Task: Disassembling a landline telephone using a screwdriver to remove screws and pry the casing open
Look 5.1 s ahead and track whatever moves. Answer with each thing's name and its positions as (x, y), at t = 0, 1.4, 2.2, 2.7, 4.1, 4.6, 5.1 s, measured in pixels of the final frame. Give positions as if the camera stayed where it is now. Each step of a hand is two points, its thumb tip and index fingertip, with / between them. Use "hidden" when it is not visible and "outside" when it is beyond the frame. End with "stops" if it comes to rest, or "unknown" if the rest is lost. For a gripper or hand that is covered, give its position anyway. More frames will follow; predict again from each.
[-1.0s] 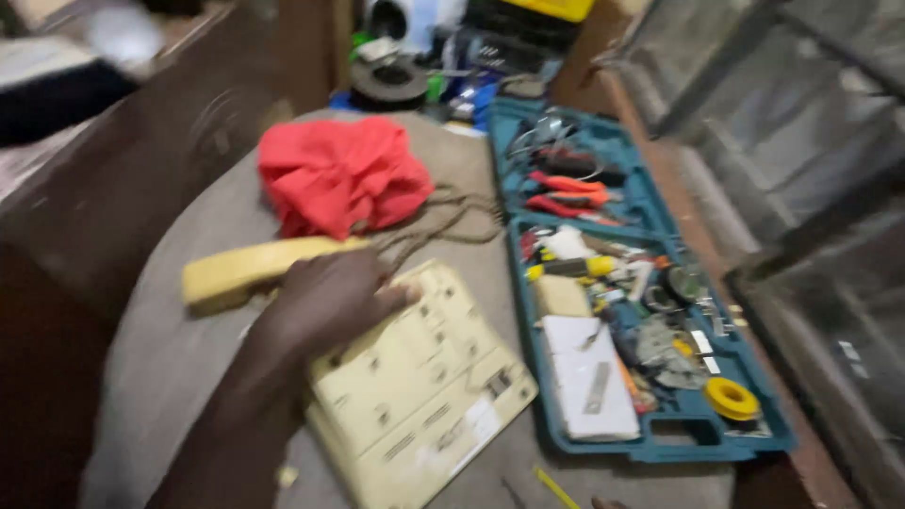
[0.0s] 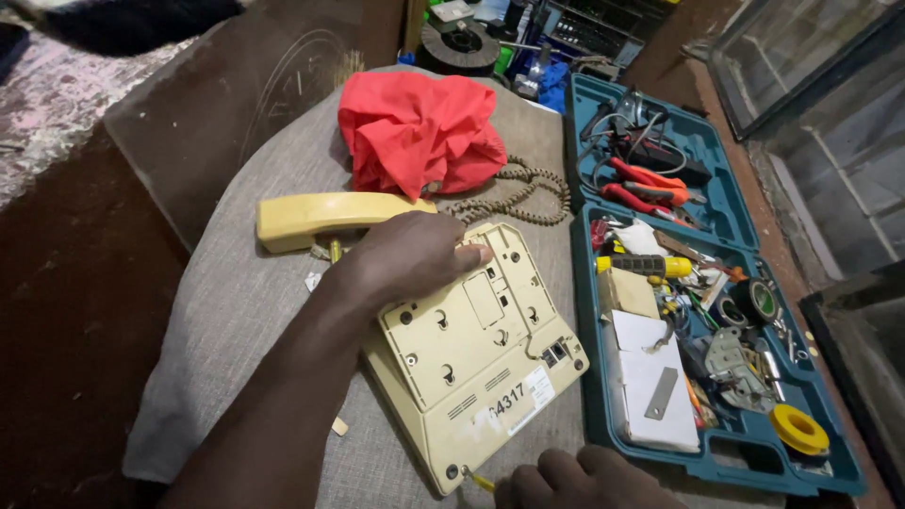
right hand: outside/(519, 491) (475, 497)/(494, 486) (498, 492)/(501, 472) outside/(512, 498) (491, 461)/(500, 446) (491, 476)/(503, 482) (490, 476)/(481, 444)

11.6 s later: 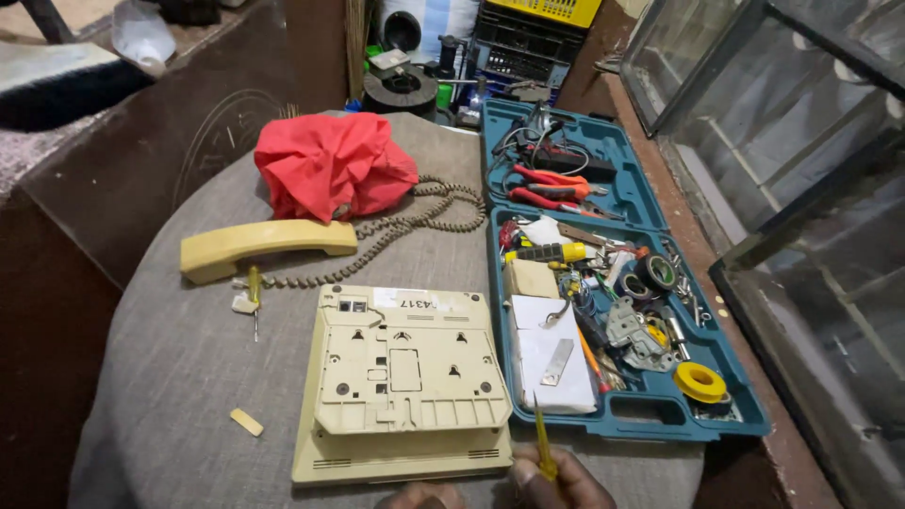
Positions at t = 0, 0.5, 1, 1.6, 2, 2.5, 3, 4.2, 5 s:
yellow-handled screwdriver: (544, 450) (528, 420) (538, 425) (571, 486) (557, 450) (543, 436) (542, 423) (516, 419) (528, 417)
right hand: (520, 462)/(512, 447) (508, 433)/(505, 422) (514, 435)/(512, 432) outside/(587, 478) (590, 470)/(601, 417) (566, 448)/(571, 394) (559, 420)/(571, 372) (530, 424)/(526, 393) (508, 418)/(521, 400)

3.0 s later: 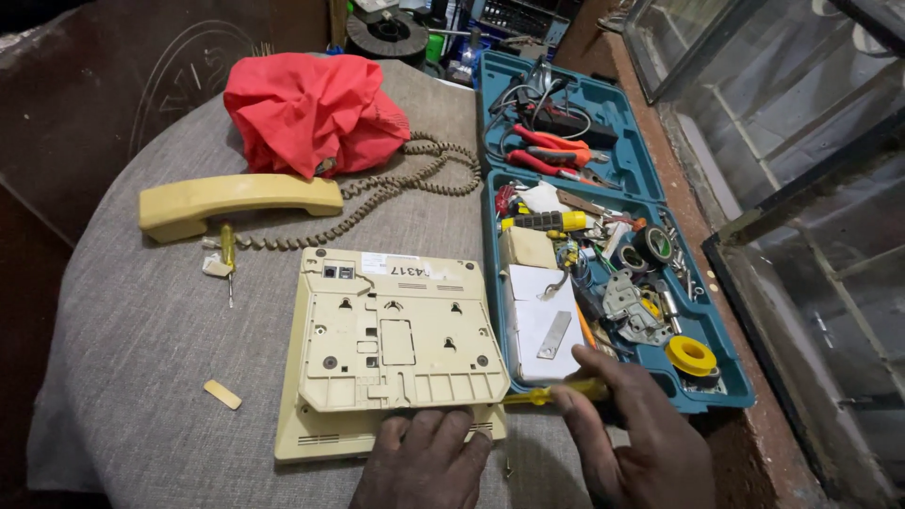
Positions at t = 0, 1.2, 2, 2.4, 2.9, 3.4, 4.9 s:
yellow-handled screwdriver: (544, 396) (521, 393) (532, 391) (530, 385) (535, 384) (553, 386) (529, 383)
right hand: (562, 394)/(576, 344) (535, 398)/(532, 366) (511, 392)/(525, 373) (530, 397)/(536, 332) (515, 395)/(543, 336) (524, 372)/(568, 354) (520, 390)/(527, 335)

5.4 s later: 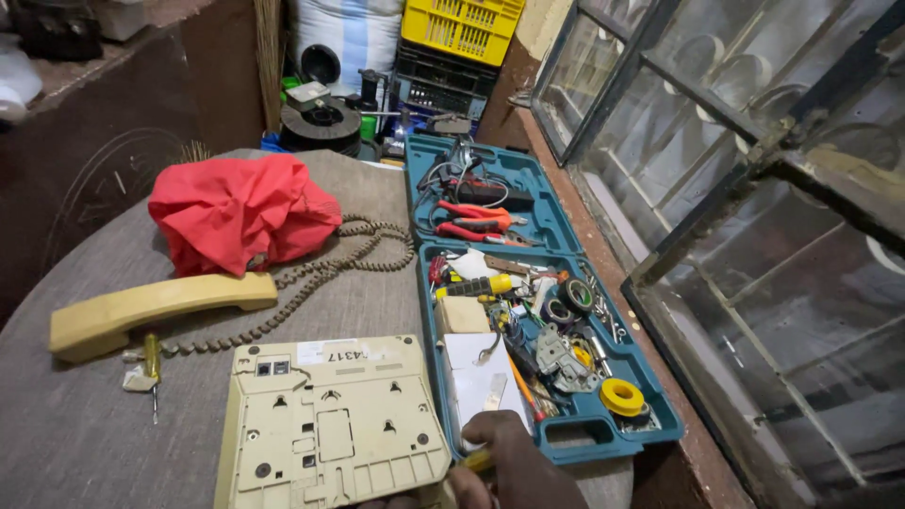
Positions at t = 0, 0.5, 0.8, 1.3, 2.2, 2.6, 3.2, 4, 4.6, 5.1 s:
yellow-handled screwdriver: (474, 461) (476, 445) (484, 451) (484, 450) (487, 455) (486, 446) (500, 444) (502, 434) (480, 456) (491, 447)
right hand: (477, 467)/(467, 440) (459, 452)/(469, 434) (487, 465)/(485, 440) (483, 459)/(480, 413) (462, 457)/(487, 438) (463, 459)/(481, 397) (476, 453)/(513, 432) (475, 436)/(526, 439) (470, 475)/(474, 445) (464, 451)/(493, 432)

